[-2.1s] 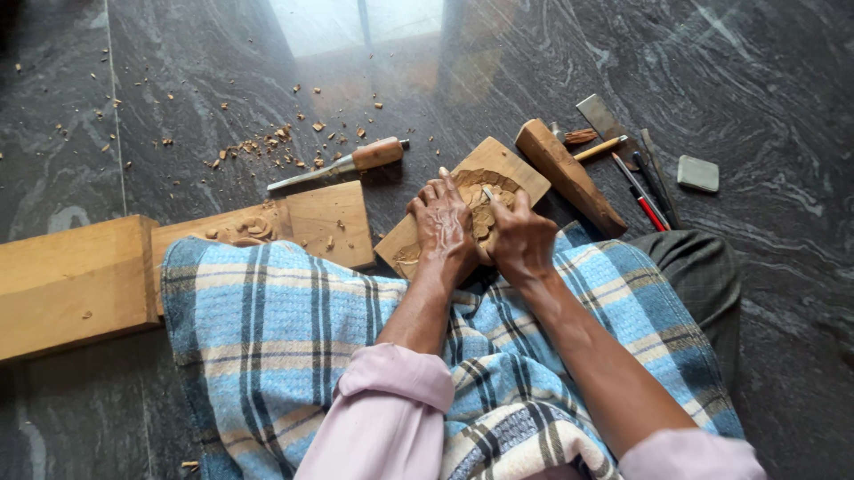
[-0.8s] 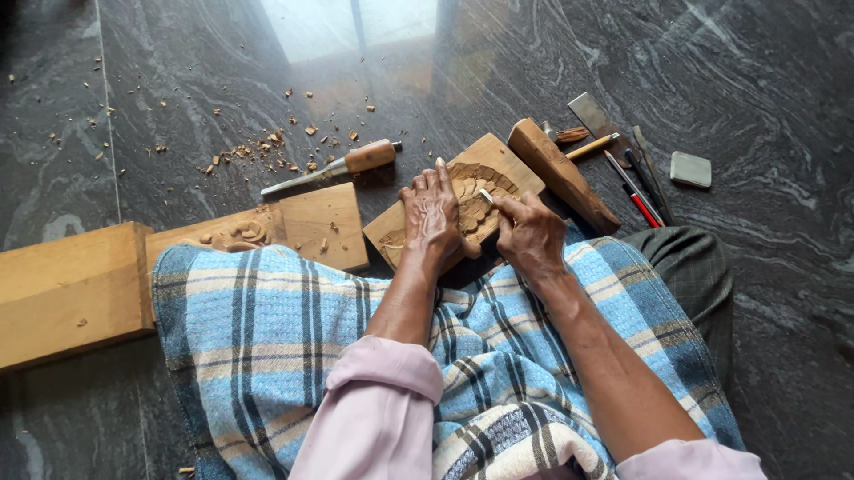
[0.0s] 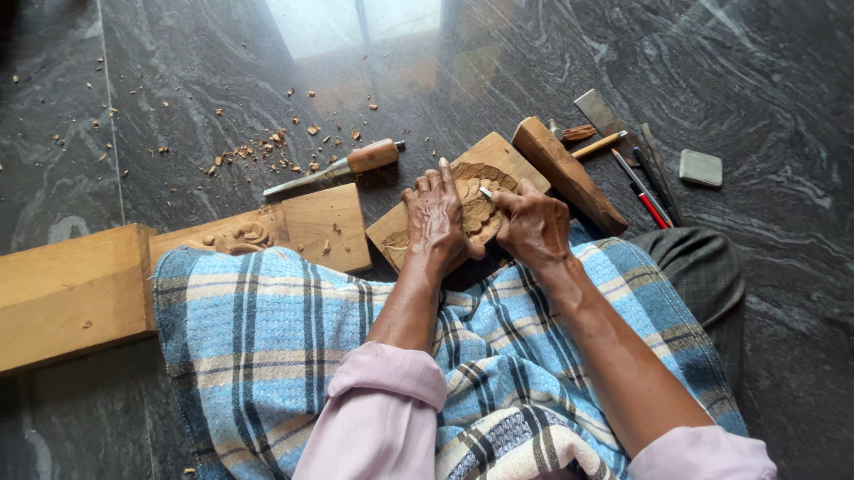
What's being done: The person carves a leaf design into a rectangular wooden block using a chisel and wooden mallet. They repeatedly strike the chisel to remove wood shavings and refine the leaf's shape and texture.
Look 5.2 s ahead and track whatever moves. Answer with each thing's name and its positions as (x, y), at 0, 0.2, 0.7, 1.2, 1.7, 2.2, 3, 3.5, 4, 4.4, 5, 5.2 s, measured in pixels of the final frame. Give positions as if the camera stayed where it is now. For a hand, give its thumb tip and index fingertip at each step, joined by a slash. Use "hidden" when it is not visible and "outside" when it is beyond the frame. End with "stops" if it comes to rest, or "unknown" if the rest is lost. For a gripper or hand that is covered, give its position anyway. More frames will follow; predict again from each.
small carving chisel with dark wooden handle: (492, 196) (493, 197) (496, 188) (501, 175) (502, 159) (509, 169) (449, 149) (447, 152) (440, 154) (448, 154) (466, 153) (474, 156)
rectangular wooden mallet: (567, 175) (567, 175) (567, 175) (567, 175) hidden hidden (559, 170) (553, 169) (555, 161) (616, 120) (533, 71) (513, 119)
left hand: (482, 260)/(436, 160) (481, 260)/(435, 162) (483, 262)/(435, 162) (479, 259)/(436, 161) (484, 264)/(437, 163) (515, 182)/(529, 151) (471, 158)/(476, 159) (465, 157)/(473, 154) (462, 155)/(468, 156) (471, 157)/(475, 157) (485, 161)/(487, 164) (490, 161)/(485, 158)
right hand: (504, 200)/(493, 200) (502, 195)/(500, 201) (508, 180)/(509, 192) (515, 179)/(501, 175) (515, 154)/(495, 154) (520, 159)/(513, 158) (562, 203)/(579, 174) (557, 203)/(570, 178) (561, 188)/(576, 180) (604, 131)/(600, 124) (547, 132)/(575, 50) (544, 149)/(535, 83)

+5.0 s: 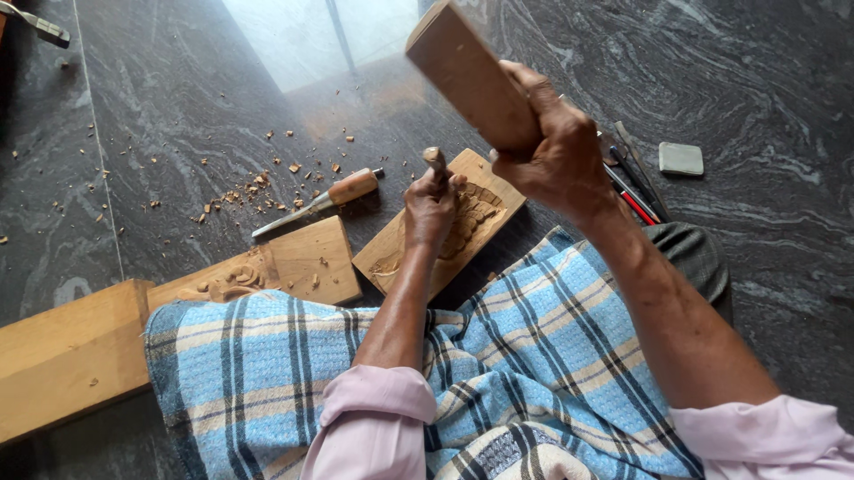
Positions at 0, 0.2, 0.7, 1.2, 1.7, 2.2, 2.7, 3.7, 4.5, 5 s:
small carving chisel with dark wooden handle: (439, 171) (447, 173) (406, 168) (432, 167) (436, 170) (456, 174) (422, 169) (454, 167) (414, 171) (439, 170)
rectangular wooden mallet: (479, 88) (473, 135) (528, 134) (528, 130) (478, 98) (484, 141) (541, 126) (513, 115) (534, 126) (532, 124)
left hand: (459, 176)/(461, 179) (463, 176)/(458, 173) (432, 167)/(440, 165) (449, 175)/(453, 175) (455, 176)/(458, 183) (462, 177)/(467, 183) (445, 172)/(451, 172) (459, 175)/(463, 182) (439, 172)/(447, 173) (456, 181)/(460, 184)
right hand: (502, 145)/(511, 64) (508, 159)/(484, 98) (532, 181)/(556, 112) (538, 179)/(558, 110) (511, 144)/(513, 71) (515, 166)/(497, 116) (549, 176)/(573, 103) (535, 155)/(556, 91) (552, 169)/(568, 101) (552, 171)/(567, 103)

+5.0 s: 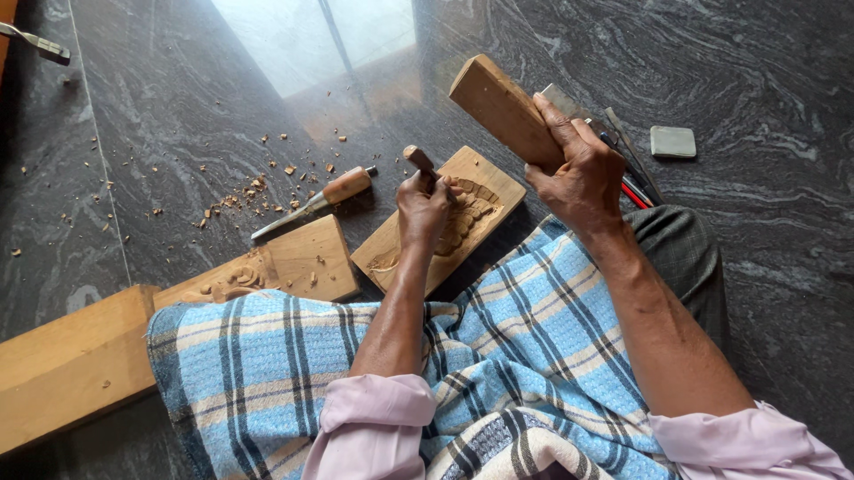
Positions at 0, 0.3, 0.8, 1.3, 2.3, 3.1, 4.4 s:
rectangular wooden mallet: (510, 116) (490, 97) (499, 119) (517, 113) (506, 111) (500, 105) (494, 109)
right hand: (532, 161)/(541, 93) (519, 135)/(527, 75) (528, 143)/(525, 86) (540, 155)/(548, 92) (528, 154)/(536, 89) (524, 146)/(533, 81) (523, 146)/(527, 86)

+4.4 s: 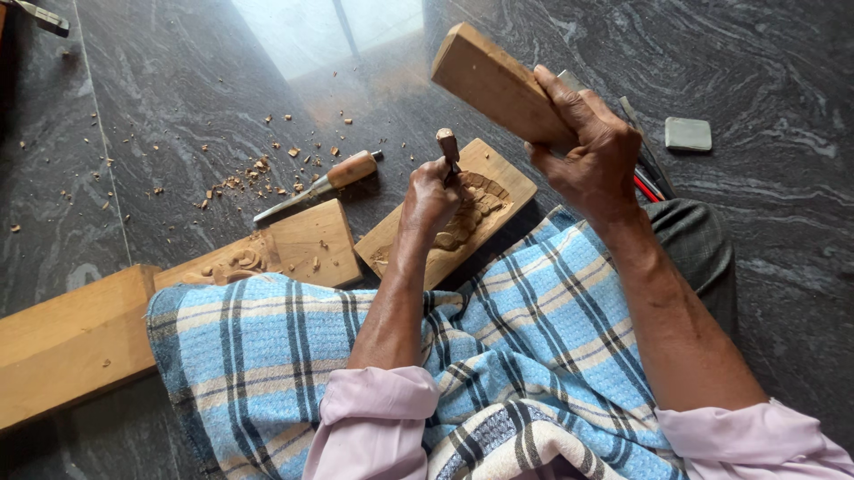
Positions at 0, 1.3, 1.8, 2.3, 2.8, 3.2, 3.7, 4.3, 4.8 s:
small carving chisel with dark wooden handle: (451, 153) (461, 155) (509, 170) (547, 185) (502, 206) (511, 211) (510, 207) (506, 200) (498, 202)
rectangular wooden mallet: (508, 92) (634, 113) (675, 153) (671, 144) (707, 188) (703, 190) (700, 230) (599, 220) (556, 221)
left hand: (456, 179)/(462, 177) (478, 173)/(484, 173) (506, 198)/(498, 146) (548, 201)/(543, 169) (550, 206)/(545, 205) (541, 202)/(537, 209) (535, 207)/(536, 196) (528, 194)/(530, 167) (526, 199)/(525, 166)
right hand: (536, 133)/(544, 69) (609, 168)/(646, 110) (659, 175)/(651, 171) (656, 165)/(651, 163) (685, 219)/(676, 205) (681, 218)/(672, 204) (646, 276)/(665, 256) (567, 271)/(623, 201) (540, 273)/(589, 200)

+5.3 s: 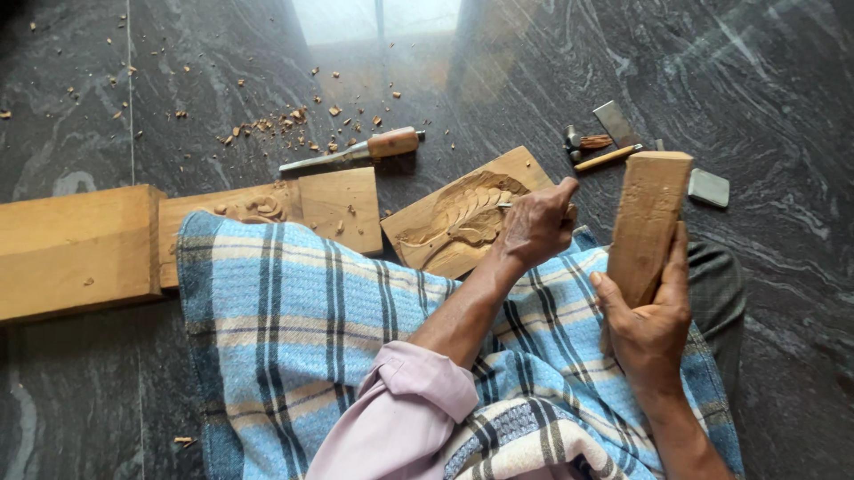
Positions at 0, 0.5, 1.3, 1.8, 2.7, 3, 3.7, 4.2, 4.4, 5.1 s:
small carving chisel with dark wooden handle: (540, 209) (541, 210) (538, 208) (413, 123) (473, 176) (466, 174) (471, 155) stops
rectangular wooden mallet: (645, 237) (647, 239) (616, 238) (639, 250) (632, 255) (632, 255) (628, 252) stops
left hand: (566, 210)/(571, 191) (567, 209)/(570, 198) (561, 219)/(567, 196) (438, 123)/(436, 107) (484, 191)/(485, 188) (478, 194)/(481, 196) (495, 174)/(496, 175) (496, 176)/(494, 167) (497, 176)/(493, 170) (493, 180)/(492, 176)
right hand: (594, 278)/(681, 226) (594, 277)/(682, 226) (579, 279)/(660, 221) (601, 280)/(672, 223) (597, 289)/(662, 235) (598, 289)/(663, 235) (593, 285)/(661, 231) (592, 289)/(656, 233) (591, 290)/(652, 236) (587, 287)/(656, 229)

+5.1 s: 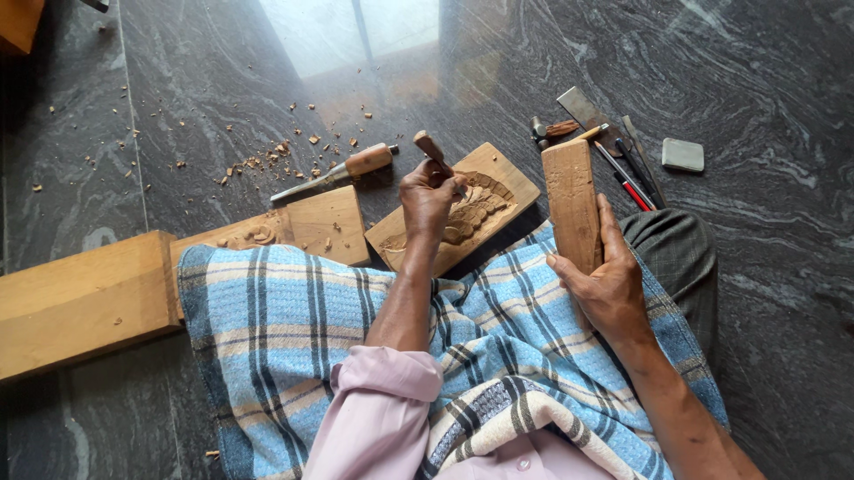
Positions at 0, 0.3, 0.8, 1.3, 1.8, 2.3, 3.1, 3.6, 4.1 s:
small carving chisel with dark wooden handle: (435, 156) (442, 154) (449, 156) (467, 157) (464, 162) (434, 154) (453, 154) (459, 153) (442, 153)
rectangular wooden mallet: (574, 217) (572, 213) (569, 211) (544, 110) (489, 128) (564, 139) (560, 141) (553, 136) (544, 94)
left hand: (459, 174)/(457, 171) (465, 174)/(461, 171) (468, 176)/(465, 176) (470, 180)/(477, 166) (467, 177)/(473, 167) (455, 173)/(456, 169) (469, 177)/(466, 176) (470, 175)/(470, 176) (460, 168)/(461, 171)
right hand: (546, 258)/(605, 194) (546, 257)/(603, 195) (546, 255)/(599, 193) (552, 162)/(583, 89) (519, 143)/(500, 98) (554, 190)/(595, 123) (552, 194)/(588, 126) (554, 188)/(587, 119) (553, 137)/(588, 71)

